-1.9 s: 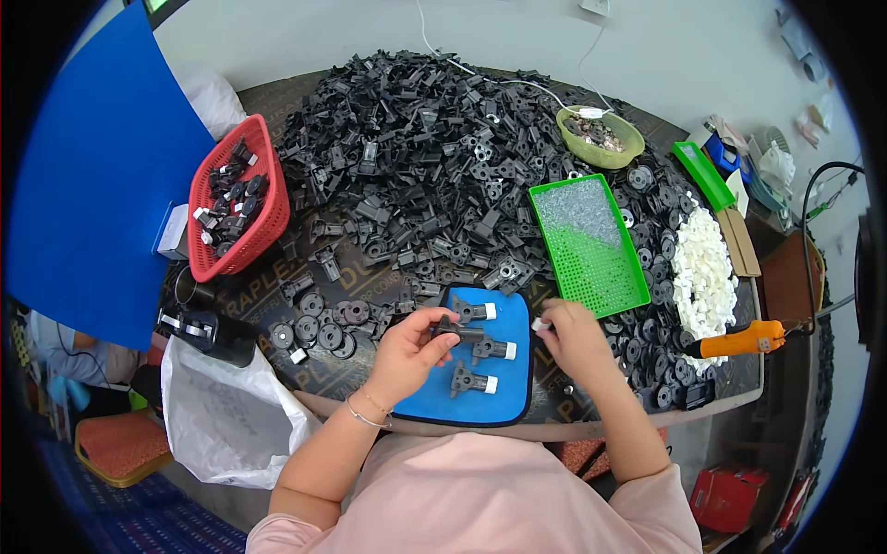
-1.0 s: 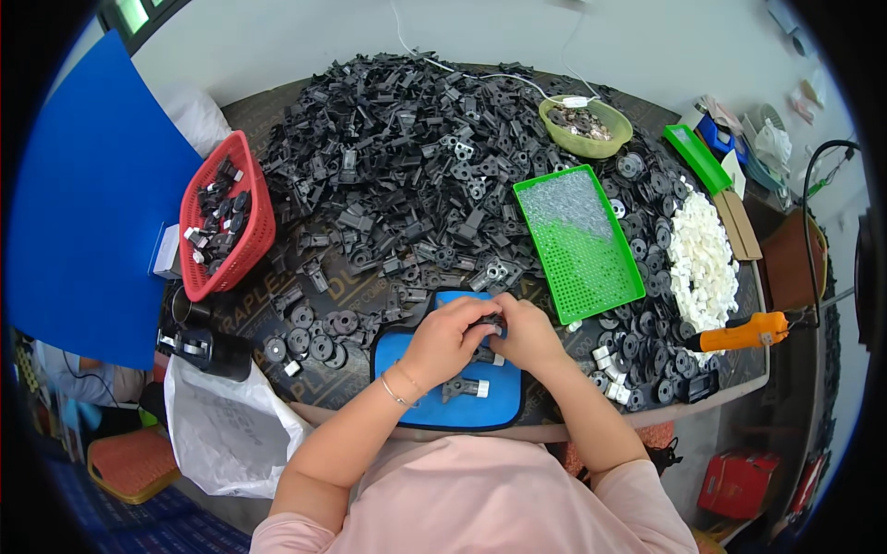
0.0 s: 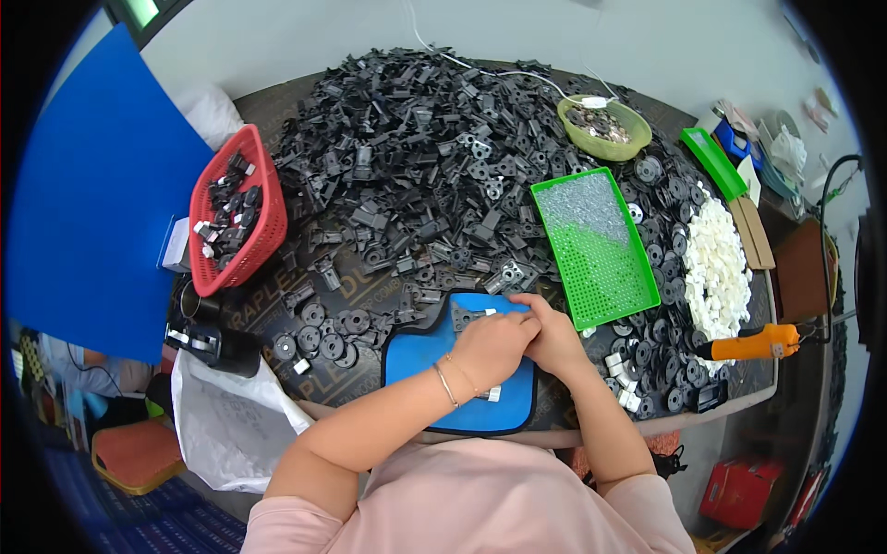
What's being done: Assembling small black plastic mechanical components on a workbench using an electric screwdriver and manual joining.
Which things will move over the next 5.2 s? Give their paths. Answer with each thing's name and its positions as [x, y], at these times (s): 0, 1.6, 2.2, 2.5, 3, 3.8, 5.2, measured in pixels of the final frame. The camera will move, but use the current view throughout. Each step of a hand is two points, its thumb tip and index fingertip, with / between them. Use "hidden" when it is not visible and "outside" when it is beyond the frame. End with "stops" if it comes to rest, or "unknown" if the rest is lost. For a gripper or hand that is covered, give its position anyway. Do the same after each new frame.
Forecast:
black plastic bracket: hidden [476, 328] [523, 329] stops
small white plastic insert: hidden [491, 317] [535, 354] stops
black plastic bracket: hidden hidden [561, 308] [548, 324] [480, 371] [471, 383] [421, 400]
black plastic bracket half: hidden hidden hidden [508, 284] [472, 372] hidden hidden
left hand: [517, 343]/[529, 331] [458, 341]/[465, 333] [506, 304]/[521, 296] [493, 302]/[511, 282] [463, 391]/[469, 336] [466, 399]/[475, 374] [418, 409]/[420, 388]
right hand: [512, 342]/[515, 301] [496, 323]/[497, 306] [581, 314]/[588, 302] [571, 329]/[573, 314] [506, 372]/[515, 354] [485, 389]/[483, 379] [563, 299]/[559, 278]

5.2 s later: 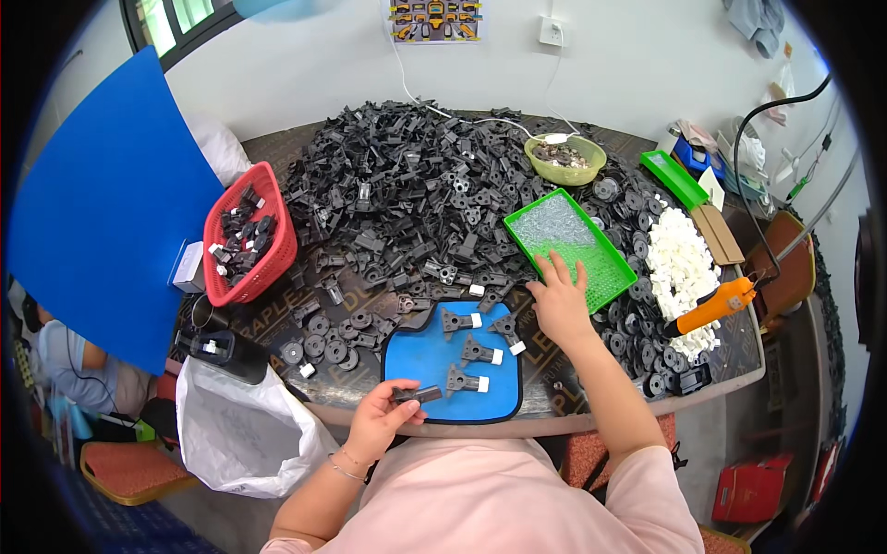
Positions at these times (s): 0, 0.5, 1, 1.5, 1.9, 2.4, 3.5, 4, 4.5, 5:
black plastic bracket: [417, 396] [406, 384] [385, 349] [425, 360] [426, 372] [427, 387] [421, 380] stops
small white plastic insert: [477, 289] [447, 325] [418, 360] [425, 373] [430, 383] [437, 396] stops
black plastic bracket: hidden hidden hidden hidden hidden hidden [422, 281] [393, 289] [397, 330] [403, 356]
black plastic bracket half: hidden hidden hidden hidden hidden hidden [367, 282] [367, 320] [391, 332] hidden
left hand: [414, 402]/[416, 385] [406, 393]/[407, 376] [391, 361]/[388, 341] [424, 373]/[426, 359] [427, 368]/[427, 356] [431, 368]/[418, 351] [366, 312]/[372, 290] [354, 319]/[350, 311] [363, 319]/[386, 316] [396, 363]/[394, 346]
right hand: [539, 305]/[534, 287] [468, 297]/[488, 285] [427, 372]/[423, 358] [430, 375]/[429, 357] [441, 331]/[426, 320] [425, 293]/[419, 279] [439, 270]/[432, 270] [412, 282]/[407, 276] [420, 325]/[414, 318] [417, 360]/[416, 349]

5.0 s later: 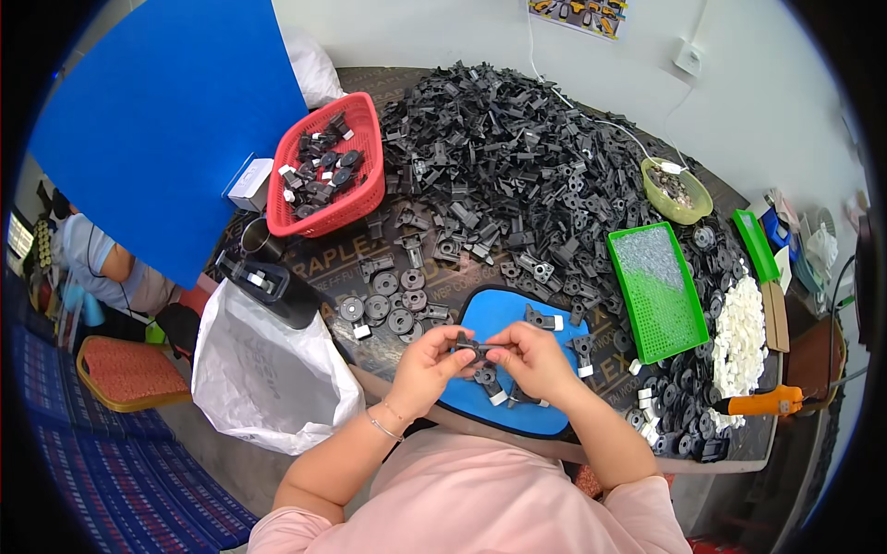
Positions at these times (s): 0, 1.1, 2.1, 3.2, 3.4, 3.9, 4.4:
black plastic bracket: [477, 348] [362, 324] [351, 164] [468, 368] [452, 348] [438, 325] [477, 327]
small white plastic insert: hidden hidden [645, 431] [563, 372] [496, 348] [459, 370] [459, 370]
left hand: [468, 354]/[470, 335] [359, 329]/[363, 318] [342, 155]/[344, 152] [476, 374]/[481, 362] [458, 352]/[460, 339] [446, 333]/[449, 311] [478, 338]/[484, 317]
right hand: [489, 356]/[490, 343] [653, 377]/[660, 370] [636, 441]/[659, 408] [562, 384]/[567, 368] [505, 360]/[509, 338] [505, 335]/[503, 316] [497, 331]/[489, 326]

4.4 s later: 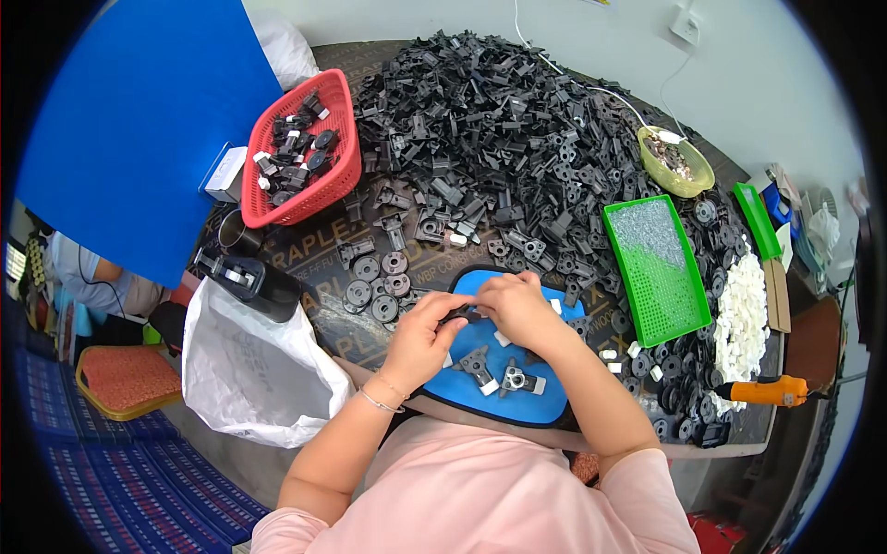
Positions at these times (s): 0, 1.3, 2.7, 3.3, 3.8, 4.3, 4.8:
black plastic bracket: hidden hidden hidden [515, 213] [581, 280] [535, 303] [507, 318]
black plastic bracket half: hidden hidden hidden hidden [473, 207] [495, 264] [499, 317]
white plastic bag: [258, 366] [258, 366] [296, 399] [286, 425] stops
black tape dispenser: [252, 283] [252, 283] [255, 295] [263, 300] stops
left hand: [464, 323]/[470, 301] [377, 366]/[358, 337] [254, 424]/[239, 401] [316, 374]/[306, 348] [468, 224]/[463, 202] [483, 251]/[474, 244] [482, 304]/[503, 295]
right hand: [486, 313]/[478, 308] [486, 295]/[482, 274] [282, 331]/[287, 261] [520, 241]/[519, 233] [589, 289]/[587, 283] [552, 317]/[554, 299] [530, 329]/[526, 312]

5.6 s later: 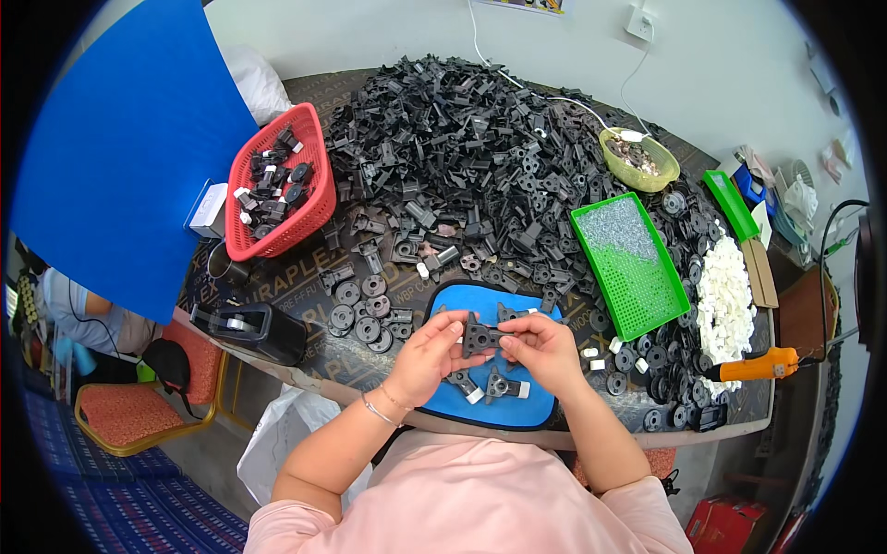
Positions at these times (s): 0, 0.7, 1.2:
left hand: [457, 324]/[475, 318] [453, 346]/[456, 323] [469, 345]/[476, 325]

